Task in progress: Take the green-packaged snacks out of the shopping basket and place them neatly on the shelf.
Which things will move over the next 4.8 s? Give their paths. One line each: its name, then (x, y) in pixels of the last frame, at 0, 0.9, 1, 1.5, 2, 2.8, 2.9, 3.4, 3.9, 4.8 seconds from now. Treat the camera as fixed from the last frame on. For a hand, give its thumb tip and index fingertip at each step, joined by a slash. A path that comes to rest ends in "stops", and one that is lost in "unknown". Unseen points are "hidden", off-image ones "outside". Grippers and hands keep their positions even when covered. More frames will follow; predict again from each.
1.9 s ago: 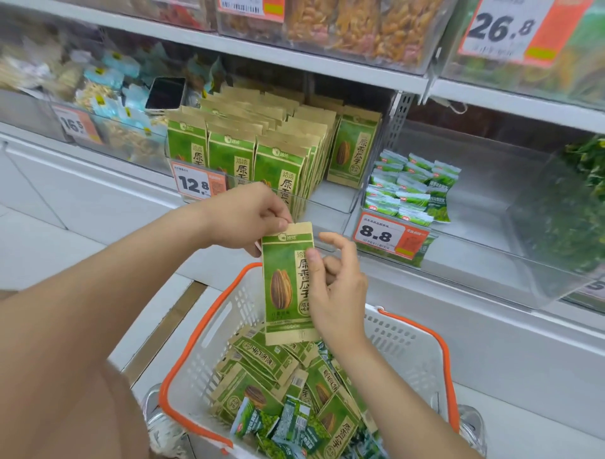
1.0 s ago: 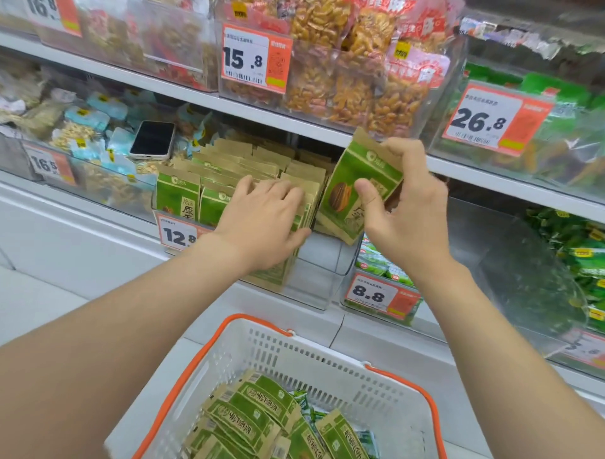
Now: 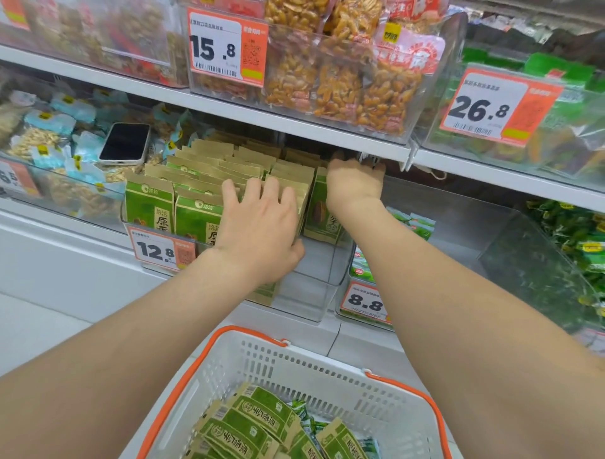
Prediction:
green and tan sunflower seed packet: hidden hidden hidden hidden (240, 422) (312, 293) (317, 279) (351, 188) (319, 229) (318, 213)
left hand: (302, 239)/(280, 208) (264, 390)/(253, 378) (255, 407)/(243, 398) (240, 405)/(242, 403) (224, 394)/(236, 378) (299, 297)/(310, 287) (302, 286)/(308, 269) (305, 233)/(294, 185) (303, 233)/(285, 209) (305, 227)/(286, 203)
right hand: (341, 204)/(344, 167) (280, 380)/(280, 384) (275, 425)/(275, 427) outside (262, 395)/(251, 390) (333, 268)/(343, 262) (337, 262)/(349, 257) (362, 194)/(376, 149) (336, 215)/(334, 203) (333, 203)/(344, 174)

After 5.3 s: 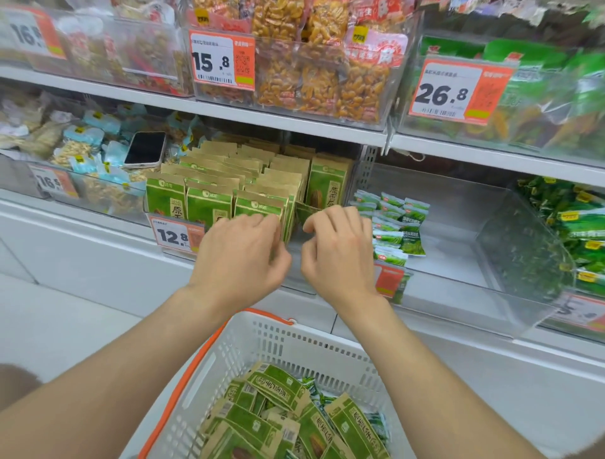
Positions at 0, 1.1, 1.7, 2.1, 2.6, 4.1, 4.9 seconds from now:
green and tan sunflower seed packet: (306, 212) (306, 212) (306, 212) (306, 212) (306, 212) (306, 212) (297, 241)
green and tan sunflower seed packet: (232, 448) (263, 453) (291, 362) (305, 296) (329, 176) (313, 183) (313, 183)
left hand: (281, 247)/(269, 250) (246, 418)/(239, 420) (279, 381)/(281, 366) (291, 312)/(296, 293) (283, 248)/(290, 238) (298, 249)/(292, 242) (288, 248)/(291, 241)
right hand: (318, 241)/(313, 233) (305, 425)/(302, 429) (304, 329)/(302, 318) (299, 288)/(302, 272) (333, 187)/(335, 172) (314, 231)/(308, 214) (302, 255)/(313, 241)

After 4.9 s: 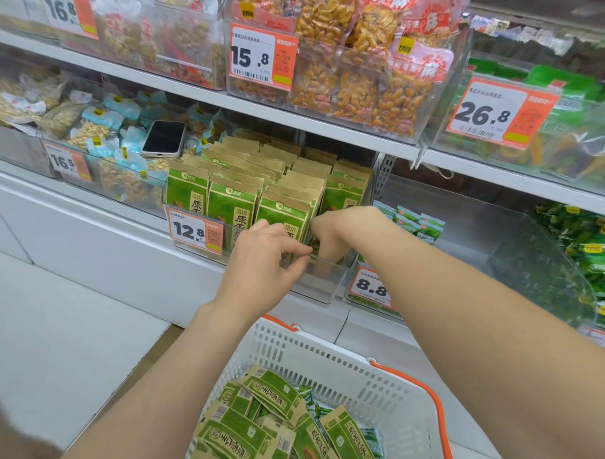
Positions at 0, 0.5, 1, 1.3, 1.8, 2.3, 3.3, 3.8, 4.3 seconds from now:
green and tan sunflower seed packet: (316, 248) (334, 208) (333, 213) (333, 212) (339, 213) (339, 213) (339, 213) (339, 213) hidden
green and tan sunflower seed packet: (234, 435) (234, 435) (234, 435) (234, 435) (234, 435) (247, 443) (308, 365) (295, 372) (352, 203)
left hand: (309, 254)/(313, 247) (310, 254)/(312, 251) (310, 253)/(312, 250) (309, 256)/(310, 251) (261, 366)/(266, 360) (219, 457)/(252, 410) (298, 341)/(307, 366) (273, 327)/(266, 355) (291, 278)/(304, 246)
right hand: (319, 262)/(330, 249) (348, 203)/(345, 194) (349, 198)/(350, 184) (346, 204)/(367, 180) (301, 354)/(293, 355) (322, 456)/outside (324, 341)/(327, 336) (298, 348)/(310, 337) (357, 195)/(369, 175)

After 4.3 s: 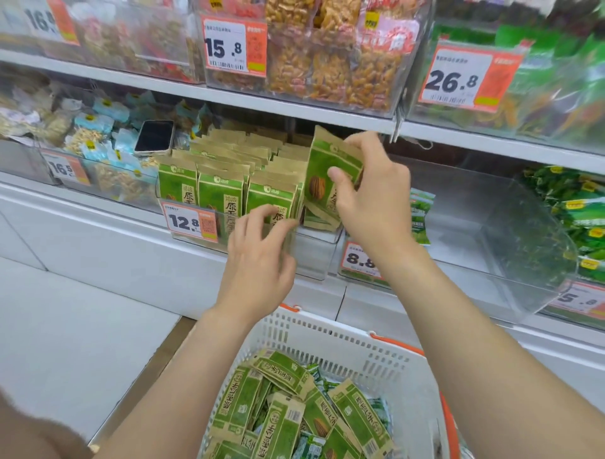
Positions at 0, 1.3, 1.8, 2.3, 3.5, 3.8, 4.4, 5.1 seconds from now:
green and tan sunflower seed packet: (331, 180) (325, 200) stops
small green pea snack packet: hidden hidden hidden outside (401, 236) (450, 208) (414, 231) (413, 226)
left hand: (282, 257)/(292, 226) (278, 289)/(281, 274) (267, 453)/(262, 449) outside/(260, 455) (336, 259)/(349, 267) (391, 266)/(405, 253) (404, 259)/(403, 249) (405, 256)/(403, 253)
right hand: (335, 171)/(344, 151) (305, 244)/(315, 252) (331, 425)/(335, 431) (320, 430)/(317, 433) (388, 235)/(395, 241) (443, 210)/(460, 217) (408, 227)/(419, 225) (404, 217)/(432, 211)

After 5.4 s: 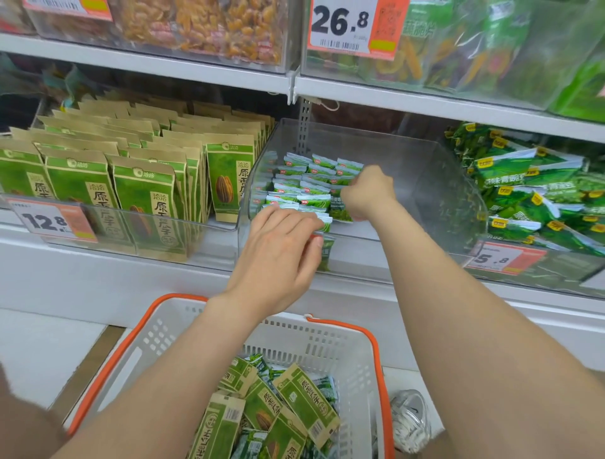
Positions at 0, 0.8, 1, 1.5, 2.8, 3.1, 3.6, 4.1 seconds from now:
small green pea snack packet: hidden outside outside (254, 421) (361, 183) (344, 204) (341, 201) (338, 204)
left hand: (316, 239)/(320, 227) (237, 437)/(234, 432) outside/(273, 447) (245, 430)/(259, 407) (307, 258)/(318, 214) (309, 268)/(314, 226) (307, 264)/(314, 226) (294, 254)/(310, 216)
right hand: (353, 191)/(357, 187) (271, 405)/(273, 405) (287, 420)/(290, 423) (278, 414)/(273, 388) (353, 174)/(367, 167) (339, 202)/(353, 191) (339, 213)/(365, 183) (357, 201)/(345, 209)

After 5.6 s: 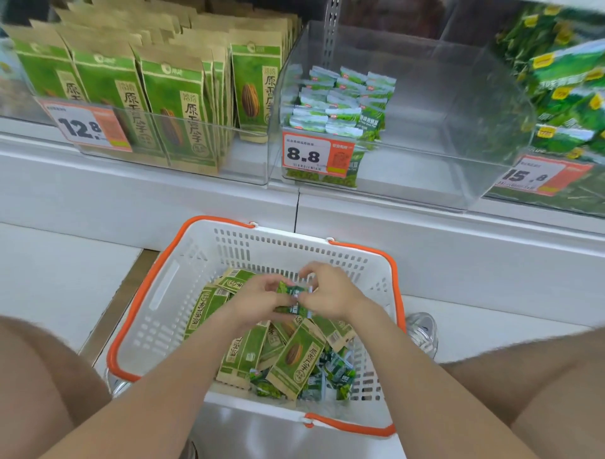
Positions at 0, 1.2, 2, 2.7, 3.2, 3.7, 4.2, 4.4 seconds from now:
small green pea snack packet: (294, 299) (390, 104) (370, 132) (368, 124) stops
green and tan sunflower seed packet: (297, 358) (297, 358) (297, 358) (297, 358) (297, 358) (298, 359) (304, 330) (300, 300)
left hand: (297, 304)/(296, 288) (347, 155)/(356, 126) (358, 150)/(341, 138) (354, 150)/(345, 131) (314, 239)/(315, 233) (278, 372)/(306, 360) (282, 353)/(293, 334) (278, 328)/(282, 299)
right hand: (301, 295)/(299, 277) (388, 95)/(412, 110) (352, 135)/(383, 121) (378, 125)/(390, 115) (320, 219)/(327, 223) (328, 317)/(329, 322) (331, 298)/(331, 300) (309, 263)/(316, 274)

